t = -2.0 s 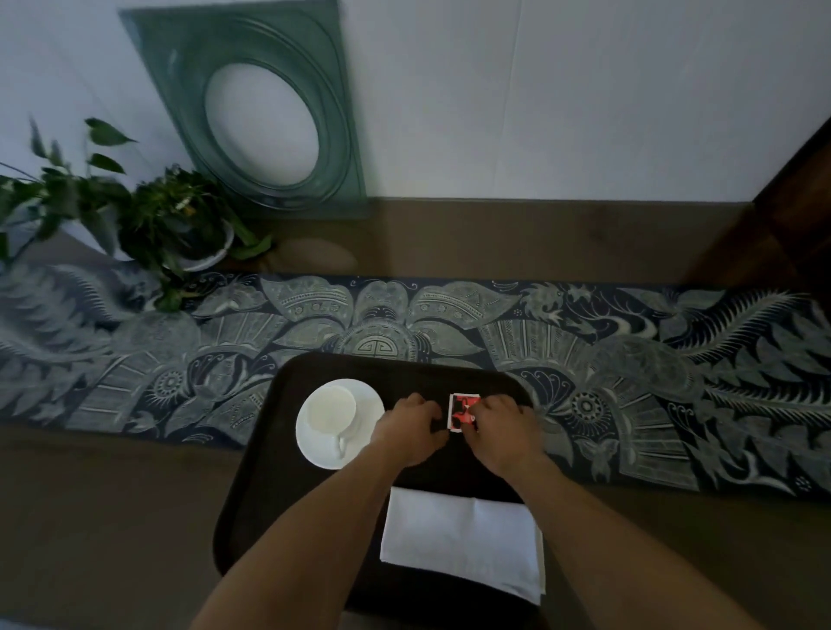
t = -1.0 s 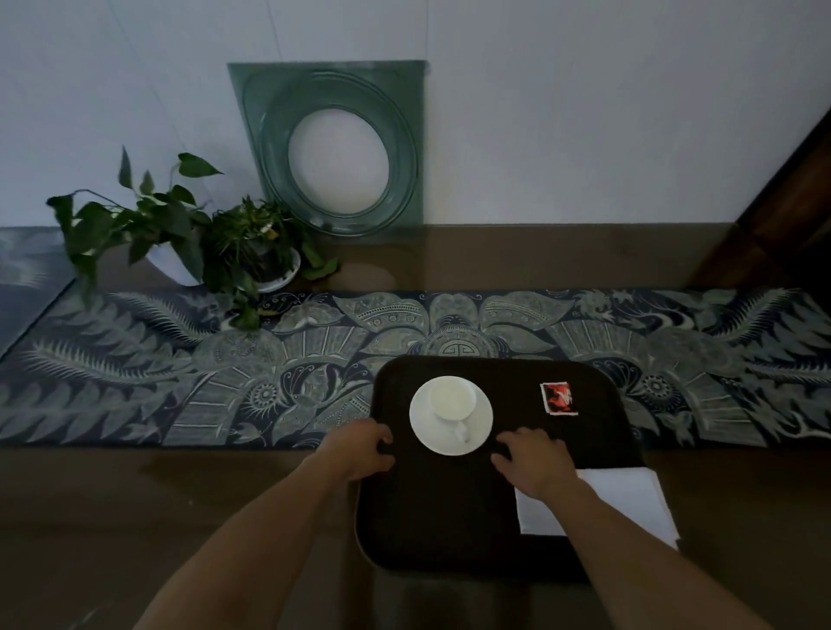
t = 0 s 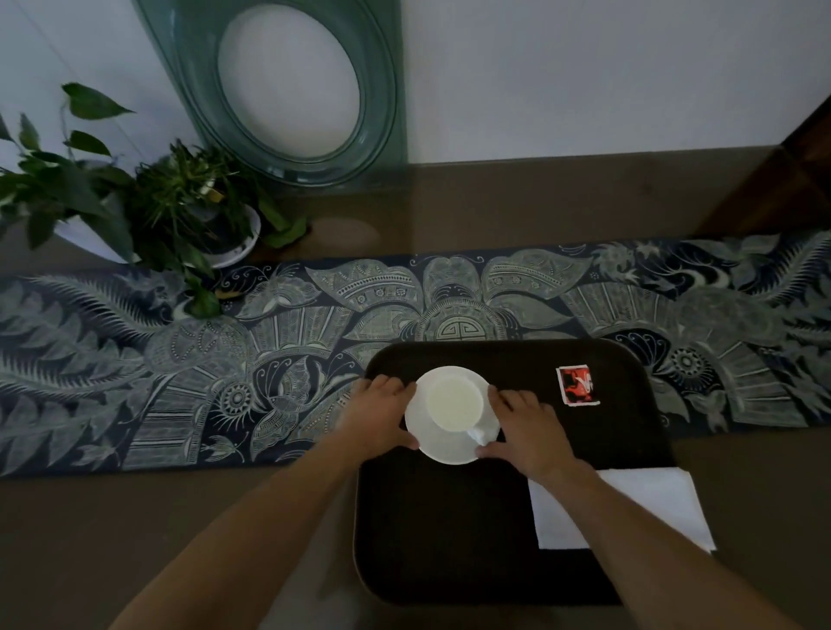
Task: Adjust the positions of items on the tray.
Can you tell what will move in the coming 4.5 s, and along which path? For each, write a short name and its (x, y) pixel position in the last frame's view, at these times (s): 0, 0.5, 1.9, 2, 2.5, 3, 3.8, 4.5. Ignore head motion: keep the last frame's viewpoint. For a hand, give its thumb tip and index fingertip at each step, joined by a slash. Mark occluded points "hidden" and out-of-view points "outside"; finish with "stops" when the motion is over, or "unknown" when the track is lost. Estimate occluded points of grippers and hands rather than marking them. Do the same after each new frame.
left hand: (418, 440)/(414, 378) (420, 434)/(419, 367) (421, 445)/(406, 376) (419, 444)/(405, 374) (418, 443)/(405, 375) (425, 443)/(414, 375) (457, 509)/(446, 473) (545, 489)/(543, 460)
right hand: (474, 447)/(489, 383) (477, 450)/(493, 380) (481, 435)/(482, 372) (479, 435)/(481, 372) (479, 437)/(482, 373) (490, 442)/(492, 376) (536, 492)/(538, 462) (683, 490)/(665, 458)

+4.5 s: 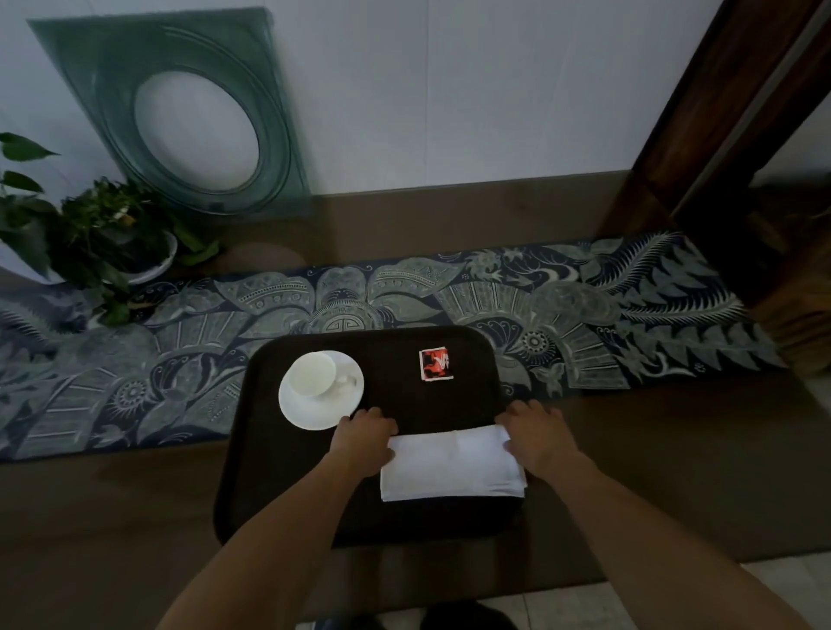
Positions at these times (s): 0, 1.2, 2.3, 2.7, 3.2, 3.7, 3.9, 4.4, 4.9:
folded white napkin: (452, 464) (366, 469) (368, 468) (367, 481) (369, 482) (370, 483) (371, 486) (373, 488) (365, 488)
left hand: (390, 448)/(396, 426) (297, 452)/(292, 443) (298, 515)/(302, 503) (294, 519)/(297, 513) (292, 526)/(296, 521) (293, 523)/(298, 516) (295, 524)/(299, 519) (299, 526)/(302, 521) (333, 491)/(336, 477)
right hand: (505, 439)/(497, 416) (416, 438)/(412, 419) (417, 503)/(405, 482) (427, 542)/(413, 514) (436, 542)/(418, 511) (435, 543)/(417, 510) (436, 547)/(416, 514) (438, 547)/(419, 513) (382, 488)/(386, 467)

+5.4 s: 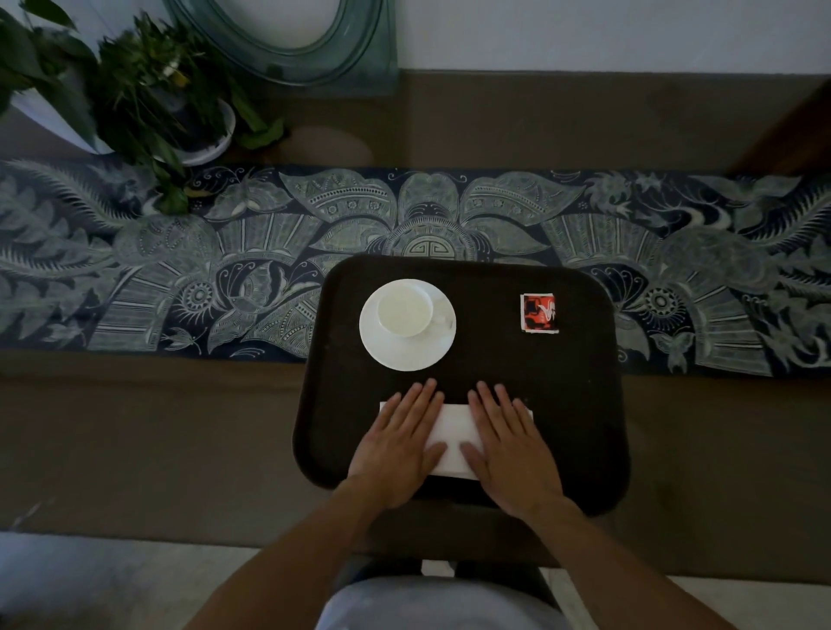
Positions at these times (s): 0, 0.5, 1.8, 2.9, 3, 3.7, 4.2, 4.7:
folded white napkin: (454, 439) (448, 440) (457, 441) (456, 435) (458, 433) (448, 437) (472, 446) (472, 446)
left hand: (441, 439)/(436, 392) (417, 423)/(406, 377) (383, 407)/(381, 397) (455, 442)/(455, 403) (457, 439)/(454, 397) (408, 441)/(405, 389) (483, 396)/(494, 366) (528, 333)/(528, 289)
right hand: (471, 440)/(484, 394) (482, 434)/(496, 385) (528, 421)/(530, 406) (458, 451)/(465, 408) (462, 450)/(472, 404) (487, 443)/(505, 397) (560, 393)/(564, 377) (576, 328)/(577, 293)

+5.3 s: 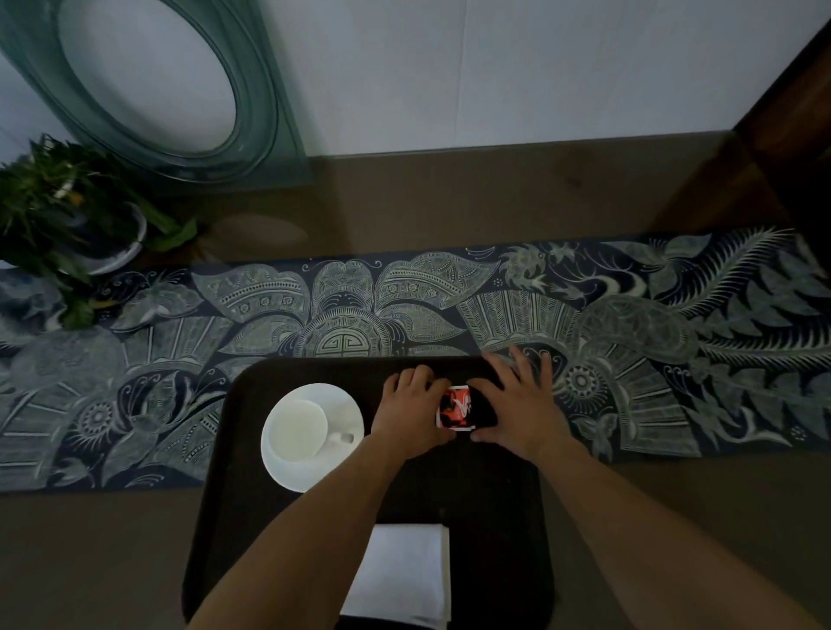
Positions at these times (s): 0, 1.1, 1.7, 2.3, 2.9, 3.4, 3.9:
red tea bag packet: (454, 408) (436, 419) (435, 423) (427, 431) stops
left hand: (453, 431)/(447, 378) (435, 442)/(426, 392) (428, 448)/(425, 393) (419, 452)/(416, 402) stops
right hand: (474, 433)/(471, 377) (449, 443)/(442, 395) (446, 443)/(443, 392) (435, 453)/(433, 400) stops

